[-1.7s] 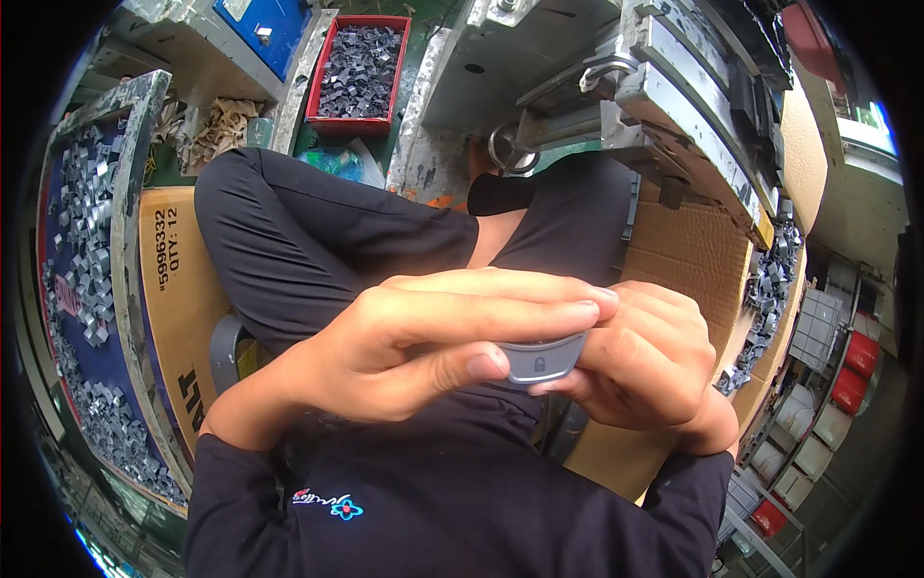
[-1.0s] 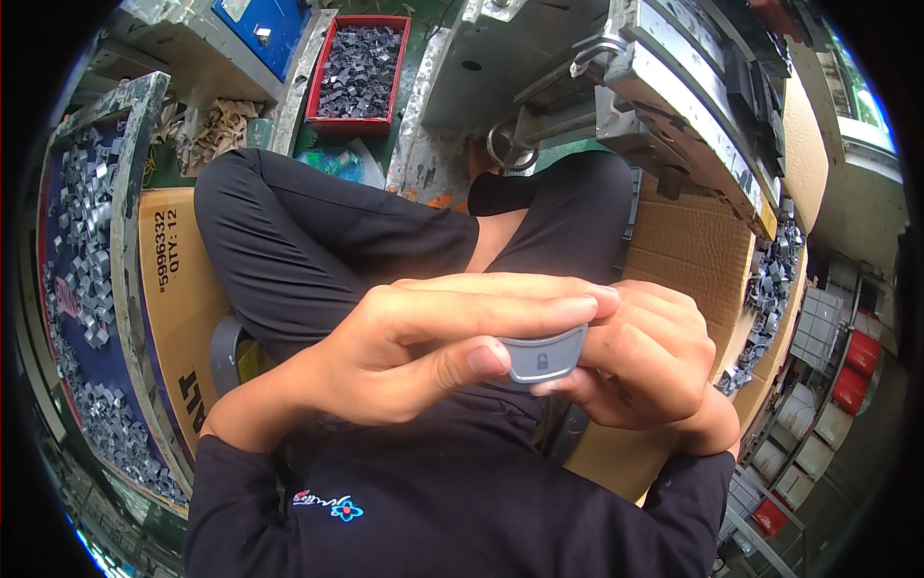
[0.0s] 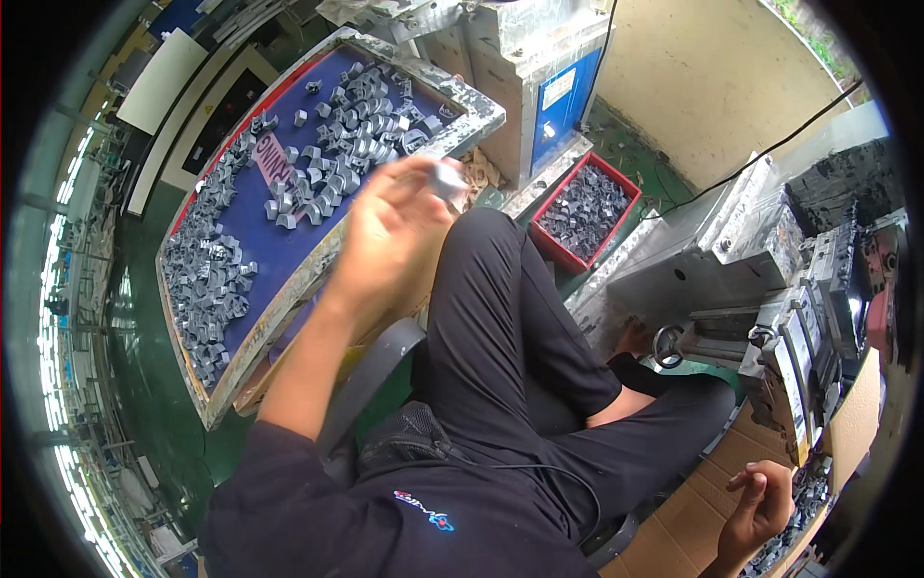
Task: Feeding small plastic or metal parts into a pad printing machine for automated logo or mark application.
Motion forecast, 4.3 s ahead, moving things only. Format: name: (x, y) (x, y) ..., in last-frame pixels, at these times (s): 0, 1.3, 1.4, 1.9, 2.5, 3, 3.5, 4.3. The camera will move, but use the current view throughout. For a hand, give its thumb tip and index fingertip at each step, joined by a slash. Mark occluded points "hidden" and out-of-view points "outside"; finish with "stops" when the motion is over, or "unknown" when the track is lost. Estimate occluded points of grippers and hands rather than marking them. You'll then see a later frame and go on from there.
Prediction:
gray plastic button cap: hidden hidden hidden hidden hidden (789, 514) (805, 470) (836, 371)
left hand: (439, 202)/(439, 166) (339, 185)/(361, 157) (350, 165)/(372, 136) (693, 243)/(722, 234) (824, 349)/(838, 336) (819, 398)/(841, 385) (786, 472)/(817, 462) (822, 386)/(843, 343)
right hand: (760, 470)/(751, 470) (784, 510)/(790, 501) (748, 522)/(762, 512) (720, 549)/(741, 531) (708, 563)/(710, 559) (799, 521)/(802, 503) (808, 474)/(803, 466) (841, 370)/(829, 389)

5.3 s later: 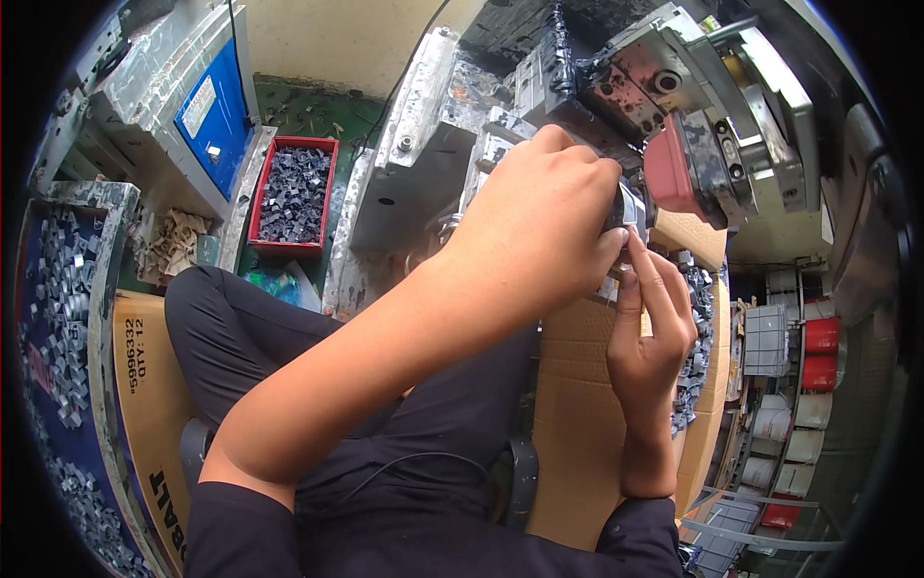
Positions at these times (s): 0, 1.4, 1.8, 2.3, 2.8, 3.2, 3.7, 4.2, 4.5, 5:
gray plastic button cap: (631, 211) (632, 243) (479, 458) (448, 465) (439, 427) hidden hidden hidden hidden hidden
left hand: (607, 233)/(602, 170) (600, 262)/(627, 198) (461, 497)/(479, 416) (425, 503)/(451, 440) (420, 441)/(435, 388) (297, 285)/(274, 263) (332, 315)/(299, 324) (344, 312)/(311, 318) (347, 310)/(330, 312) (339, 220)/(357, 208)
right hand: (628, 273)/(632, 231) (637, 284)/(646, 244) (489, 452)/(513, 428) (457, 472)/(474, 444) (462, 439)/(475, 411) (575, 369)/(593, 350) (686, 379)/(682, 374) (626, 423)/(628, 427) (628, 419)/(629, 412) (689, 373)/(689, 346)

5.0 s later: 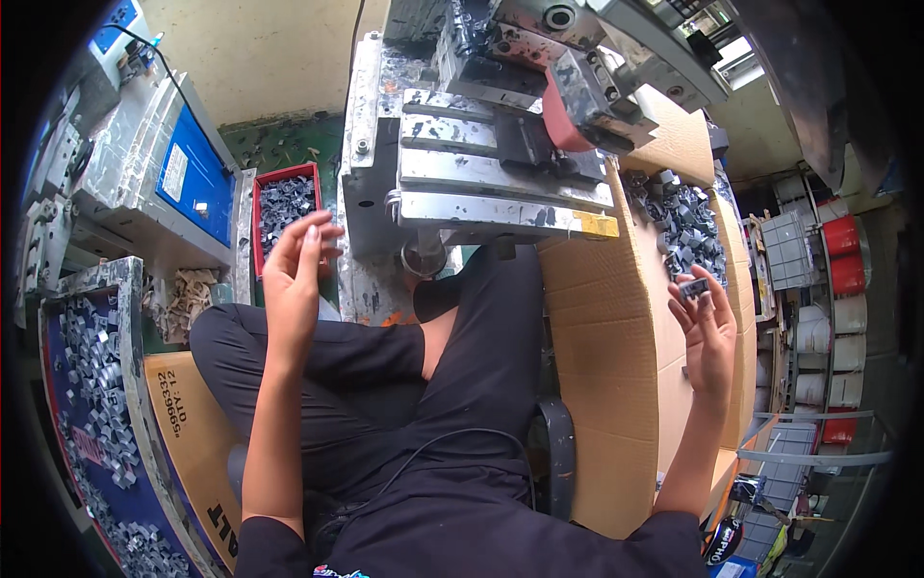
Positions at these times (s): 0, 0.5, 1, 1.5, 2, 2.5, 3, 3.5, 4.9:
gray plastic button cap: (693, 288) (574, 361) (589, 313) (560, 135) (545, 133) (560, 129) (566, 134) (562, 136) (570, 144)
left hand: (319, 231)/(334, 217) (564, 376)/(577, 359) (556, 330)/(586, 265) (542, 155)/(527, 105) (538, 154)/(526, 106) (535, 153)/(527, 116) (534, 160)/(522, 143) (528, 169)/(512, 147) (532, 180)/(522, 126)
right hand: (699, 295)/(695, 267) (571, 334)/(566, 324) (590, 343)/(607, 316) (589, 159)/(587, 137) (572, 157)/(572, 134) (594, 164)/(572, 133) (577, 228)/(589, 168) (570, 228)/(586, 172) (575, 247)/(590, 178)

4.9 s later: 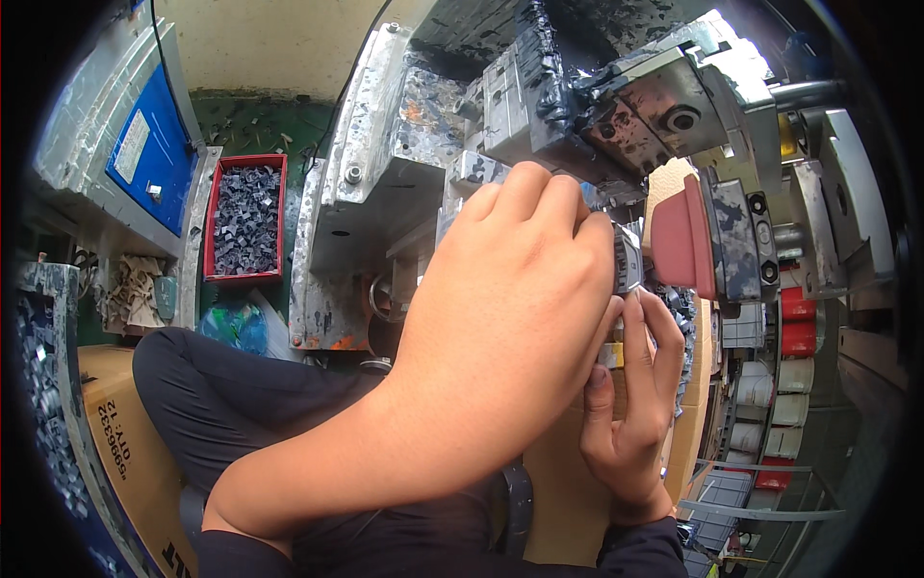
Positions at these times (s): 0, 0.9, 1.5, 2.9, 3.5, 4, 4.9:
gray plastic button cap: (628, 262) (645, 268) (444, 529) (448, 532) (450, 534) (448, 533) (622, 388)
left hand: (581, 301)/(587, 231) (612, 302)/(639, 238) (424, 556)/(459, 494) (421, 555)/(462, 500) (419, 553)/(466, 501) (422, 555)/(464, 498) (575, 426)/(629, 351)
right hand: (595, 365)/(632, 298) (644, 321)/(652, 273) (451, 524)/(469, 525) (449, 536)/(472, 534) (448, 538)/(474, 536) (451, 536)/(476, 532) (610, 410)/(639, 337)

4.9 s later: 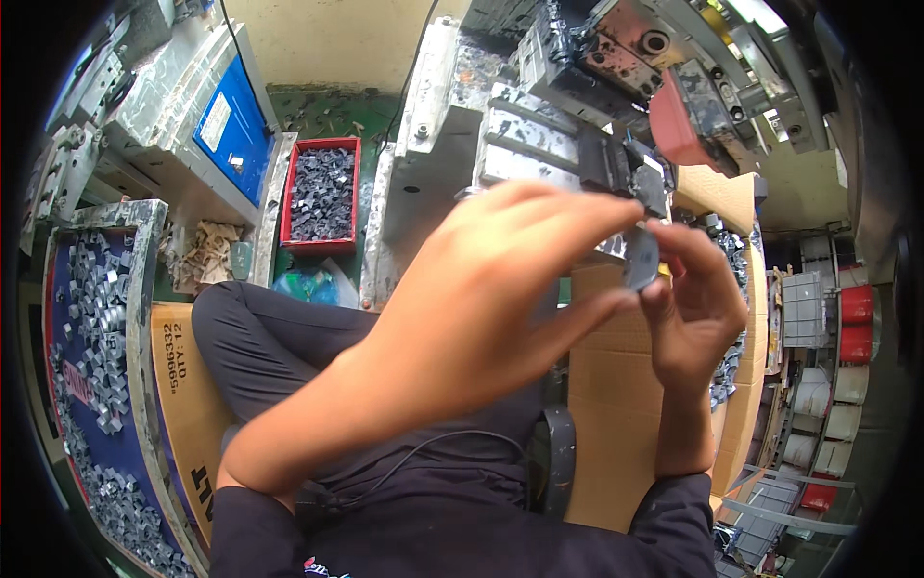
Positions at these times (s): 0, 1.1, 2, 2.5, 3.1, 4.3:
gray plastic button cap: (641, 259) (642, 160) (642, 157) (637, 154) (639, 159) (645, 168)
left hand: (601, 297)/(633, 207) (626, 181)/(618, 136) (617, 189)/(616, 118) (610, 182)/(605, 129) (612, 190)/(615, 120) (626, 191)/(618, 138)
right hand: (634, 285)/(655, 221) (647, 198)/(644, 157) (630, 248)/(647, 189) unknown

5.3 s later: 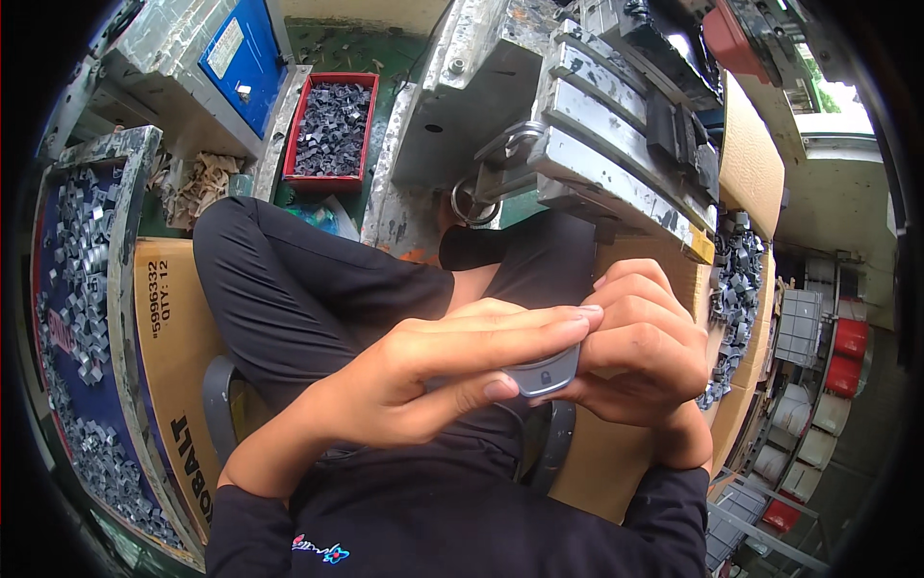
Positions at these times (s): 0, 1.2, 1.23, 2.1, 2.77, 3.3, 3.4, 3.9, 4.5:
bunch of gray plastic caps: hidden hidden hidden (615, 496) (647, 428) (648, 411) stops
left hand: (527, 402)/(571, 324) (399, 245)/(368, 250) (399, 245)/(368, 250) (432, 238)/(401, 233) stops
right hand: (532, 380)/(573, 352) (715, 294)/(705, 290) (726, 297)/(715, 292) (642, 494)/(632, 504) (678, 459)/(647, 438) (614, 502)/(603, 528) (611, 504)/(598, 530) (590, 534)/(599, 525) (641, 468)/(647, 452)

